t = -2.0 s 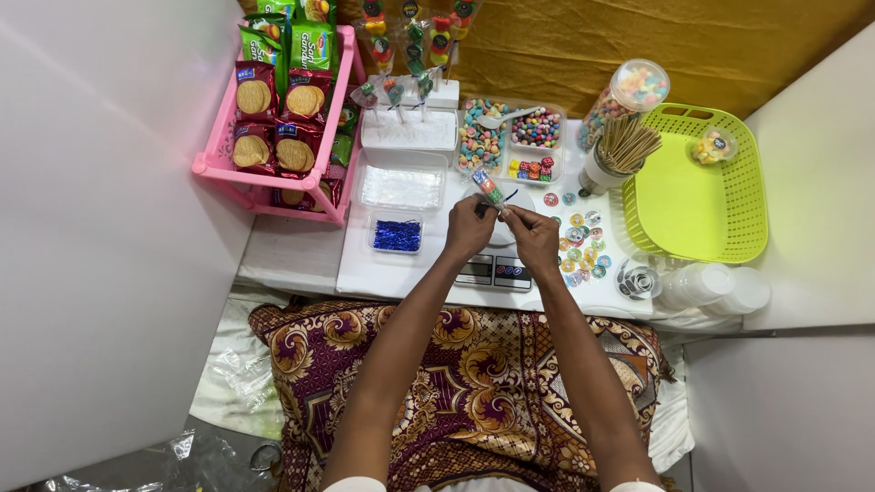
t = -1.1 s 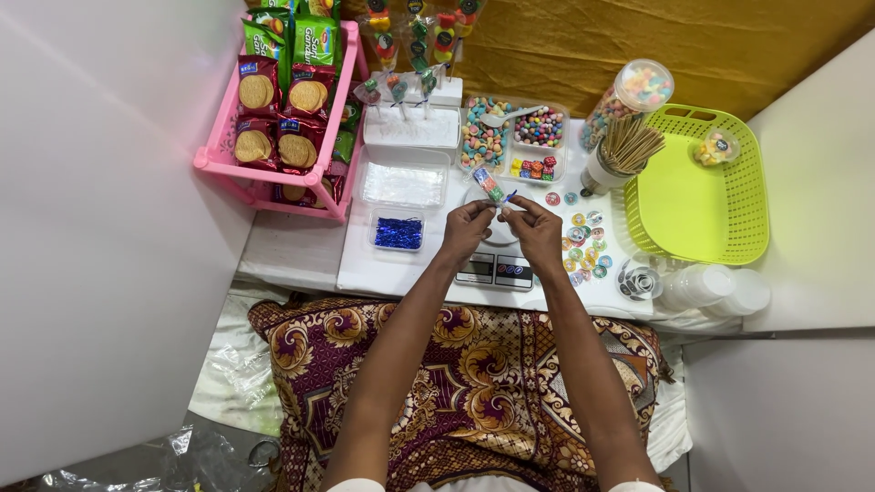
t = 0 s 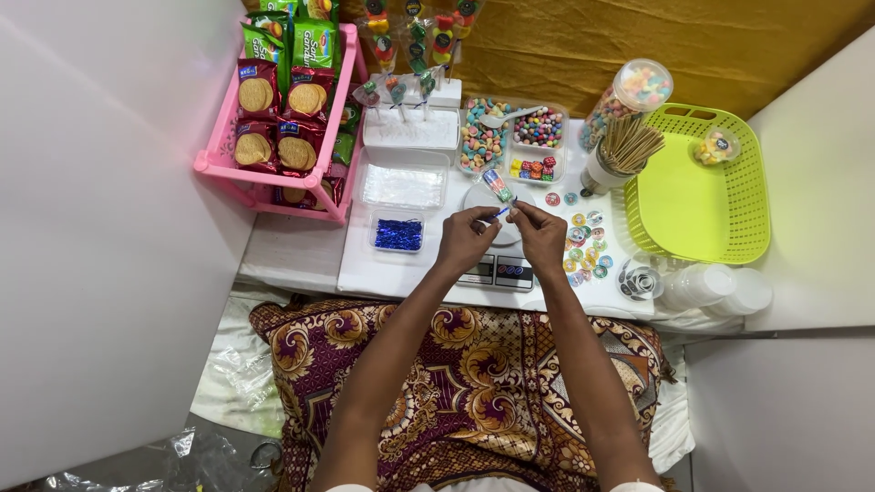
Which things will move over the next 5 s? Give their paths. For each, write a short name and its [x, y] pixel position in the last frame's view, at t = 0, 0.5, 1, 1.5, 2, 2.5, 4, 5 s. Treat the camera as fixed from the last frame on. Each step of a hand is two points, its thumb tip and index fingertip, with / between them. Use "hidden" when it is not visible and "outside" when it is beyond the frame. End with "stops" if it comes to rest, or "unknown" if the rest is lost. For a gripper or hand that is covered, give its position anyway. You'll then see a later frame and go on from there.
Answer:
wrapped colorful candy skewer: [500, 189] [500, 197] [507, 204] [502, 193] [502, 193] [507, 190] [495, 225] [485, 216]
blue twist tie: [503, 210] [506, 208] [506, 210] [506, 213] [506, 215] [509, 211] [506, 228] [504, 218]
left hand: [497, 229]/[500, 213] [500, 206]/[505, 186] [512, 196]/[506, 199] [504, 202]/[503, 203] [503, 216]/[498, 208] [498, 213]/[496, 214] [507, 211]/[507, 192] [501, 220]/[514, 222]
right hand: [513, 213]/[516, 201] [510, 213]/[512, 202] [510, 215]/[510, 204] [512, 217]/[513, 207] [513, 217]/[515, 209] [518, 217]/[521, 207] [515, 240]/[506, 231] [508, 232]/[504, 230]

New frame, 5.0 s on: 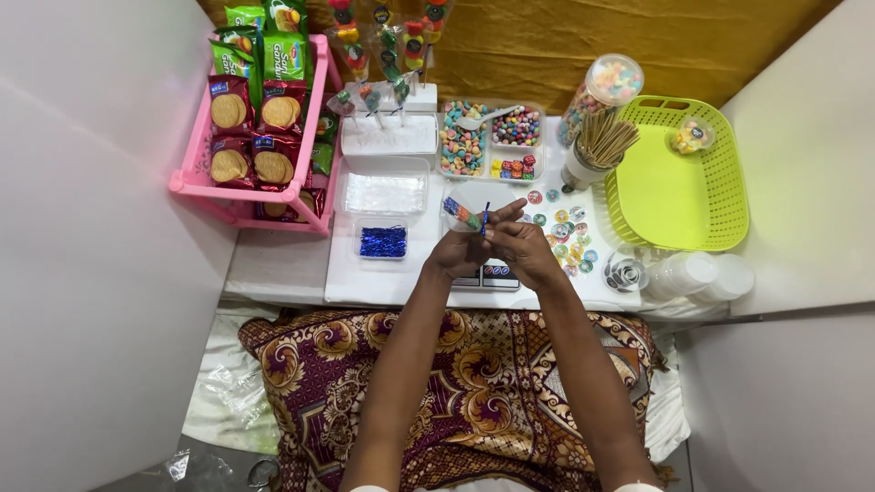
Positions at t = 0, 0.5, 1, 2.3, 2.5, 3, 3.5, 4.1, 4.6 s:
wrapped colorful candy skewer: [466, 217] [465, 220] [470, 214] [483, 196] [483, 196] [487, 194] stops
right hand: [490, 232]/[487, 231] [487, 236]/[481, 229] [492, 231]/[488, 227] [501, 219]/[500, 209] [501, 219]/[499, 210] [504, 218]/[504, 203] [500, 218]/[497, 207] [505, 214]/[503, 203] [506, 214]/[503, 204]

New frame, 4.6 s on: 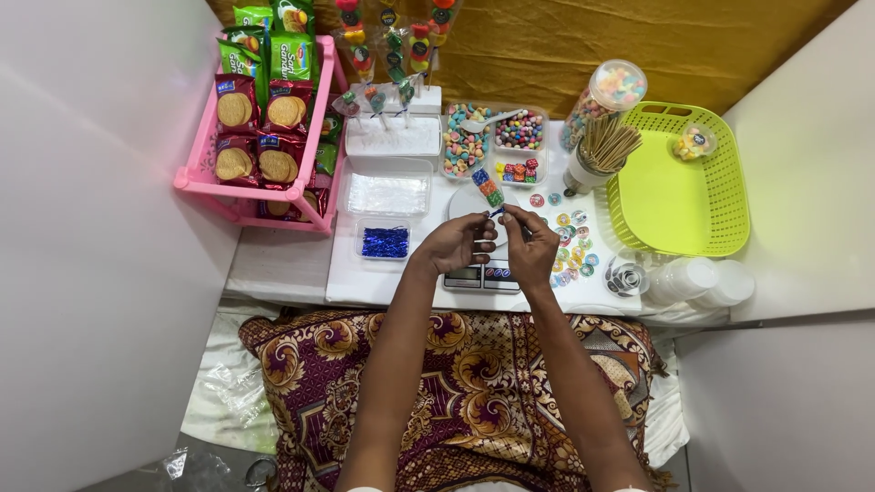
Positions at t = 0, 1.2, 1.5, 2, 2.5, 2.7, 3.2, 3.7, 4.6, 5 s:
left hand: [487, 213]/[492, 225] [504, 216]/[500, 213] [495, 217]/[494, 217] [480, 223]/[475, 222] [492, 209]/[498, 213] [495, 214]/[497, 216] [494, 206]/[494, 207] [494, 215]/[494, 208] [486, 193]/[486, 188] [492, 192]/[488, 192]

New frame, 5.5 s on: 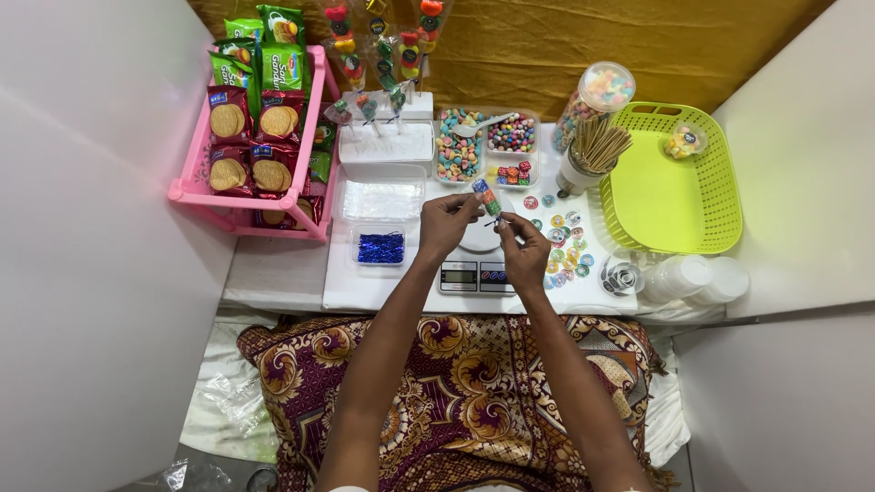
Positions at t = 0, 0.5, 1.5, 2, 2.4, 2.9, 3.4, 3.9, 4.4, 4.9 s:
left hand: [481, 198]/[479, 197] [457, 210]/[457, 212] [474, 269]/[469, 267] [474, 272]/[466, 276] [471, 259]/[460, 260] [461, 241]/[462, 244] [469, 248]/[470, 247] [461, 256]/[468, 250] stops

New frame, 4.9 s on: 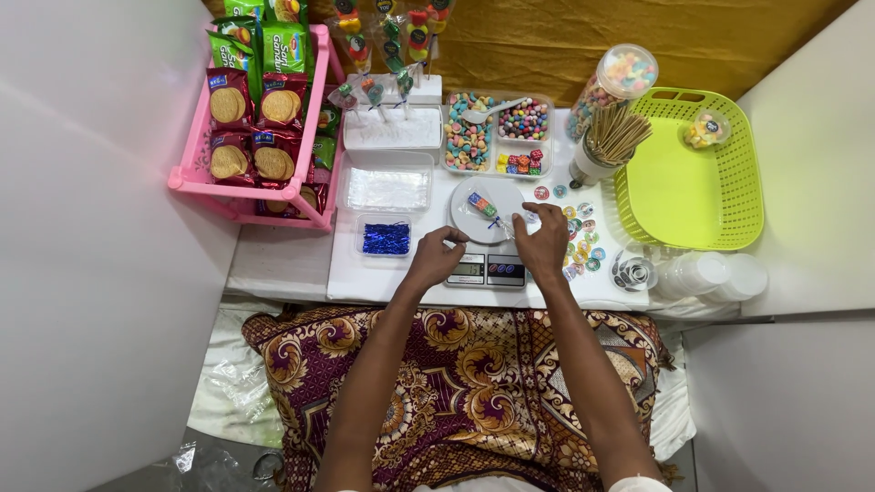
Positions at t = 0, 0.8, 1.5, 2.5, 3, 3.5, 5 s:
left hand: [461, 249]/[467, 241] [464, 248]/[467, 242] [466, 250]/[469, 243] [484, 264]/[462, 234] [490, 262]/[444, 216] [494, 269]/[436, 228] [466, 227]/[463, 222]
right hand: [518, 217]/[524, 206] [535, 227]/[539, 218] [537, 228]/[541, 219] [527, 234]/[533, 223] [517, 235]/[523, 224] [515, 234]/[520, 223] [509, 236]/[511, 233]

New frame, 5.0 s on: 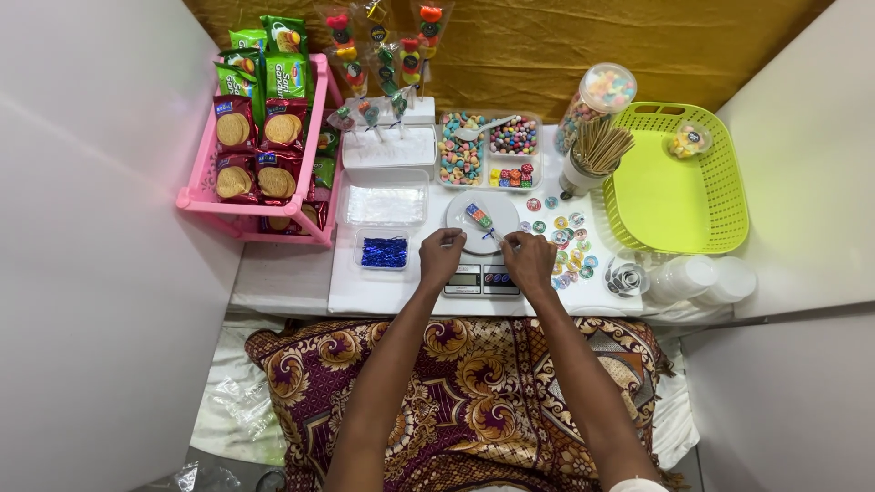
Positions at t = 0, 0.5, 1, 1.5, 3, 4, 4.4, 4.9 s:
blue twist tie: [488, 234] [485, 231] [480, 230] [481, 236] [478, 244] [473, 243] stops
left hand: [464, 235]/[460, 231] [470, 227]/[464, 226] [477, 220]/[472, 224] [481, 225]/[474, 224] [479, 233]/[471, 229] [472, 231]/[465, 224] stops
right hand: [505, 242]/[507, 240] [502, 242]/[503, 242] [493, 248]/[492, 247] [498, 226]/[499, 222] [554, 215]/[552, 208] [549, 261]/[544, 256] stops

